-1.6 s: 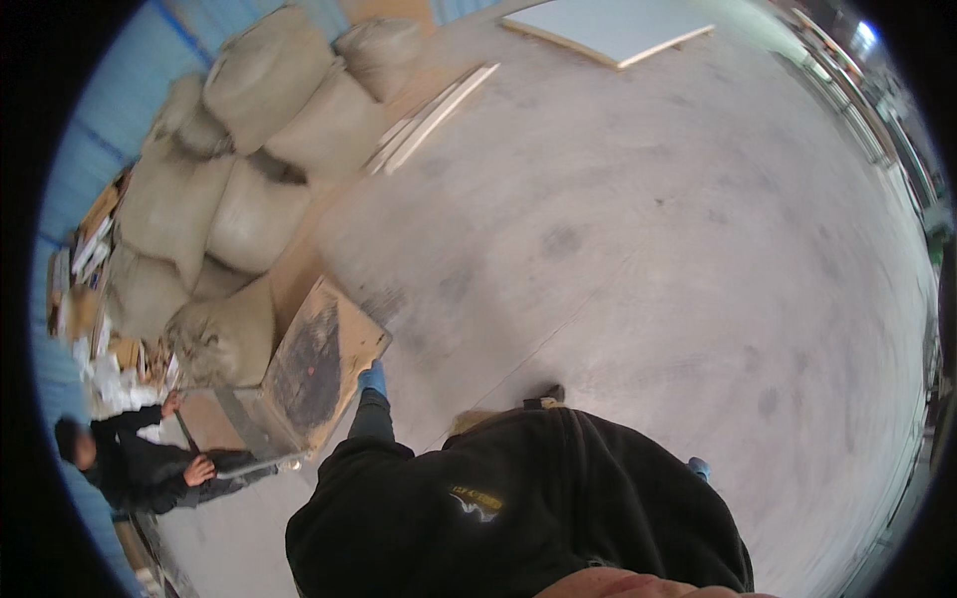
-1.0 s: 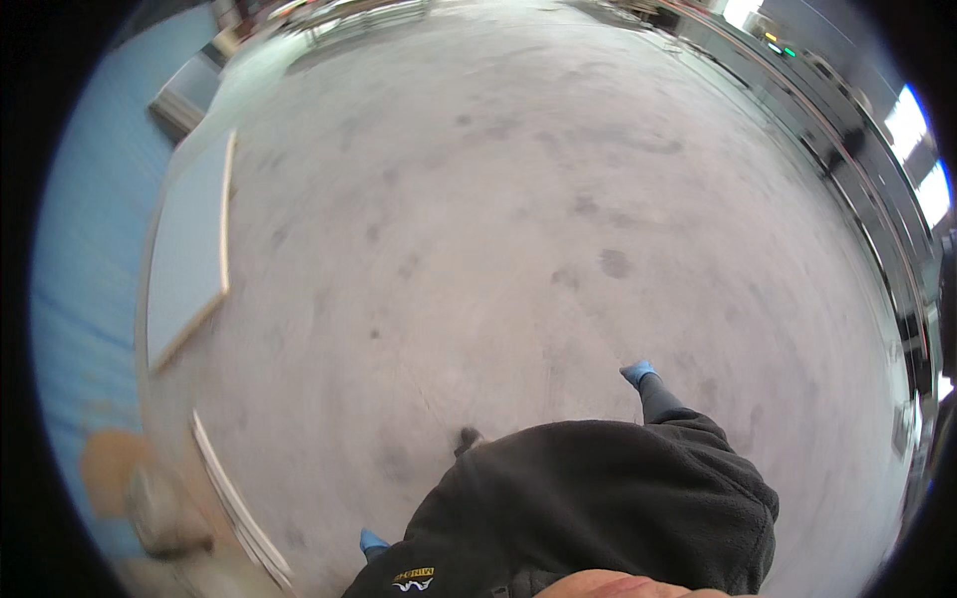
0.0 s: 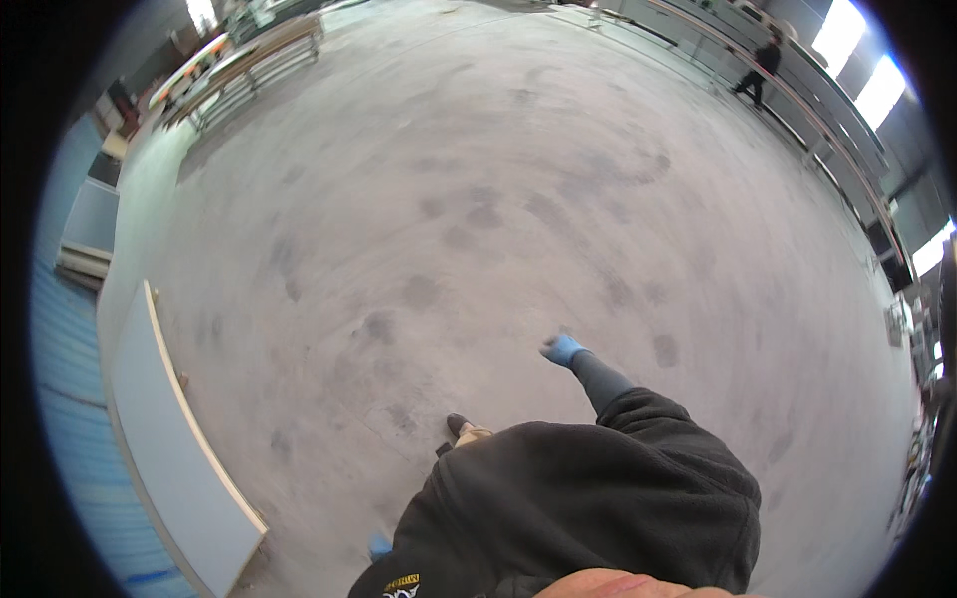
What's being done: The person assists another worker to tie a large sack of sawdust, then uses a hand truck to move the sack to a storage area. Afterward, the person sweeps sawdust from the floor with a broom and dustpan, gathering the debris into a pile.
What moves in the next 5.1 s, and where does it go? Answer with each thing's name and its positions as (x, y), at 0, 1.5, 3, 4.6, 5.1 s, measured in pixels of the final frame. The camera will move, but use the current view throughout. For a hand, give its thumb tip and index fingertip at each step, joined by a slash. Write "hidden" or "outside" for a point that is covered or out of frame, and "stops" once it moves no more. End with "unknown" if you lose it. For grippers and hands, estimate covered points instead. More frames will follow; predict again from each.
left hand: (365, 506)/(375, 505) (169, 193)/(171, 201) (137, 186)/(140, 188) (114, 151)/(115, 154) (114, 153)/(116, 154)
right hand: (539, 351)/(544, 347) (287, 132)/(292, 130) (179, 112)/(183, 113) (160, 116)/(162, 117) (136, 99)/(138, 101)

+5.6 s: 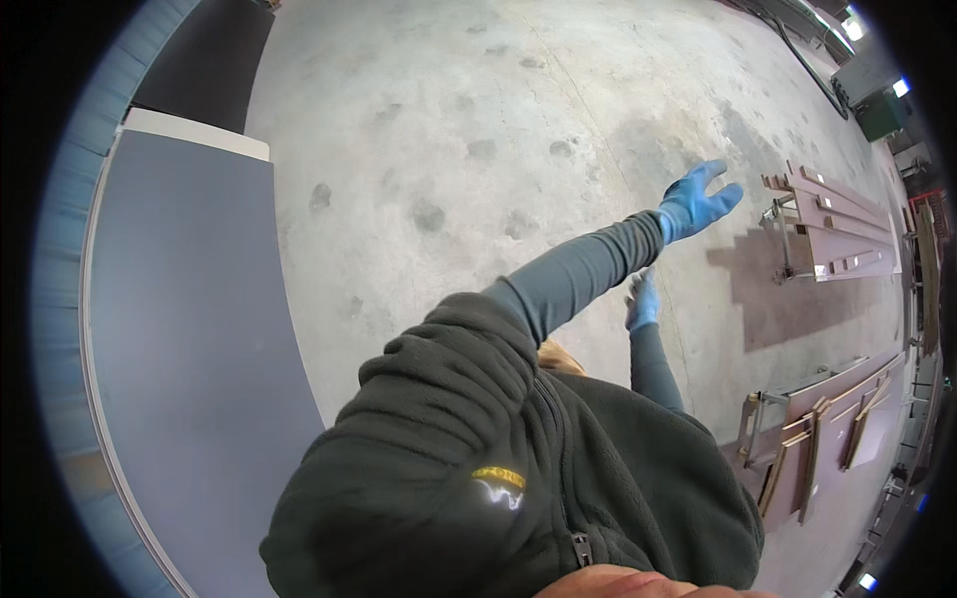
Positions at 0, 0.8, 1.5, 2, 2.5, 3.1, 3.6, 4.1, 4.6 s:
left hand: (736, 201)/(721, 175) (299, 93)/(300, 100) (285, 59)/(287, 63) outside outside outside outside outside outside
right hand: (650, 265)/(638, 273) (501, 115)/(501, 125) outside outside outside outside outside outside outside

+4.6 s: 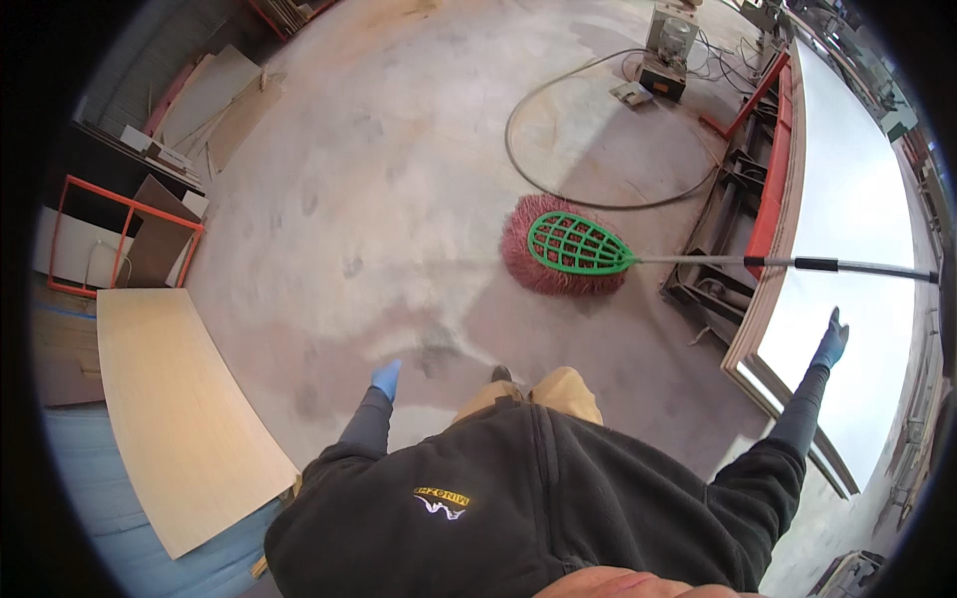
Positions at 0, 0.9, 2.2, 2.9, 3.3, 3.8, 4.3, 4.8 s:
red mop with green frame and metal handle: (589, 248) (610, 194) (315, 71) (308, 41) (331, 9) outside outside outside
left hand: (398, 358)/(401, 360) (579, 217)/(577, 226) (396, 95)/(394, 95) (364, 60)/(363, 56) (384, 26)/(385, 22) (408, 4)/(411, 2) outside (377, 13)/(378, 12)
right hand: (835, 308)/(846, 325) (848, 223)/(839, 214) outside outside outside outside outside outside

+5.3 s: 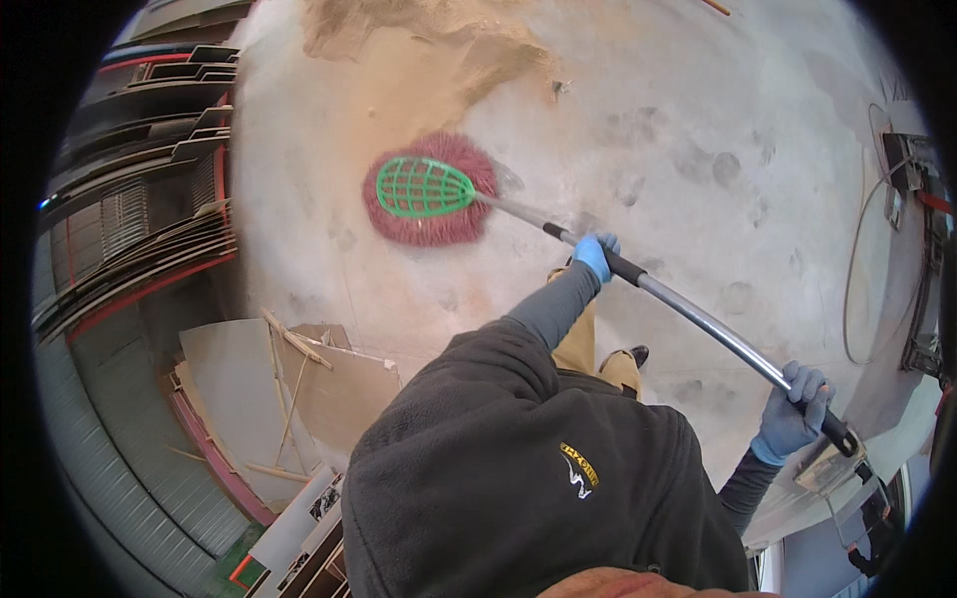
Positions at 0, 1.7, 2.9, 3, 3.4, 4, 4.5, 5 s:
red mop with green frame and metal handle: (437, 190) (231, 80) (350, 52) (390, 85) (361, 36) outside hidden outside
left hand: (598, 234)/(605, 234) (385, 102)/(385, 99) (579, 415)/(581, 419) (595, 469)/(594, 474) (556, 319)/(556, 324) outside/(375, 3) outside (657, 381)/(667, 390)
right hand: (827, 390)/(814, 404) outside outside outside outside (238, 159)/(260, 213) (310, 268)/(360, 316) outside

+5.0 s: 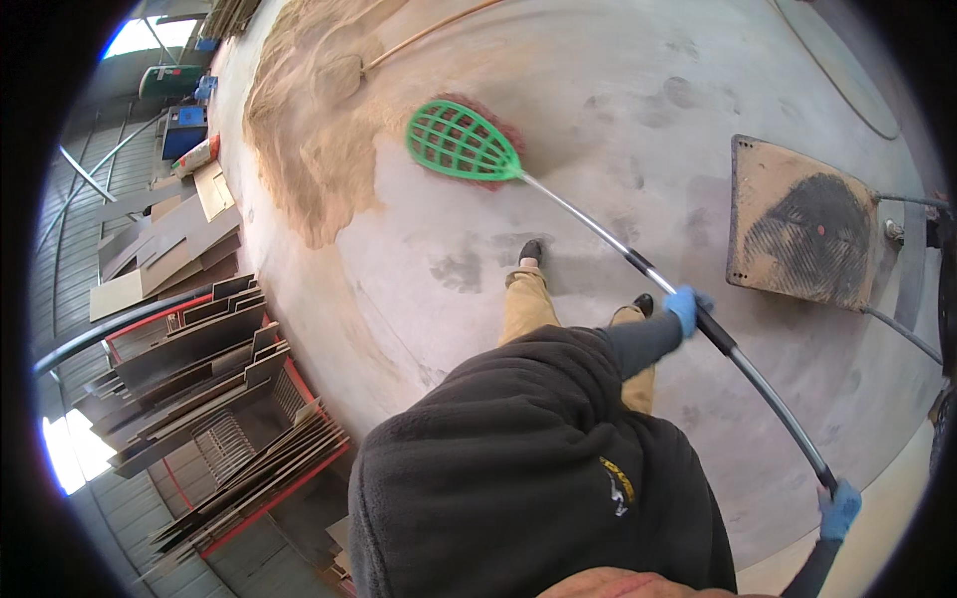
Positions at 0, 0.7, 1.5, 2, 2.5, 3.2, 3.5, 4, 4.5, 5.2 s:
red mop with green frame and metal handle: (476, 148) (461, 111) (319, 54) (447, 40) (618, 54) outside outside outside outside outside
left hand: (690, 292)/(697, 292) (638, 204)/(647, 206) (437, 106)/(442, 106) (691, 142)/(700, 146) (844, 200)/(852, 207) (554, 17)/(569, 21) outside outside outside outside
right hand: (822, 491)/(835, 494) (825, 386)/(844, 399) (562, 139)/(589, 141) (899, 318)/(915, 319) unknown

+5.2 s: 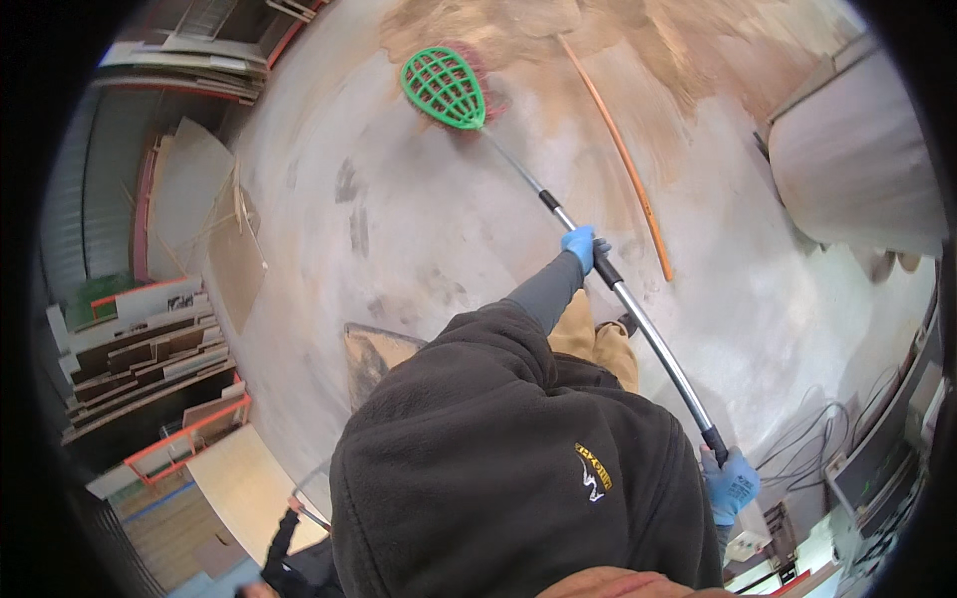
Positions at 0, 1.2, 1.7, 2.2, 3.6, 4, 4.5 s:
red mop with green frame and metal handle: (452, 96) (465, 21) (498, 28) (453, 76) (568, 333) (487, 172) (460, 155)
left hand: (588, 233)/(591, 236) (571, 152)/(576, 157) (594, 206)/(600, 213) (589, 296)/(584, 306) (633, 476)/(636, 483) (573, 299)/(577, 305) (564, 316)/(562, 319)
right hand: (705, 451)/(725, 468) (695, 325)/(715, 344) (692, 444)/(706, 460) (630, 529)/(645, 546) outside (596, 514)/(610, 534) (590, 519)/(602, 534)

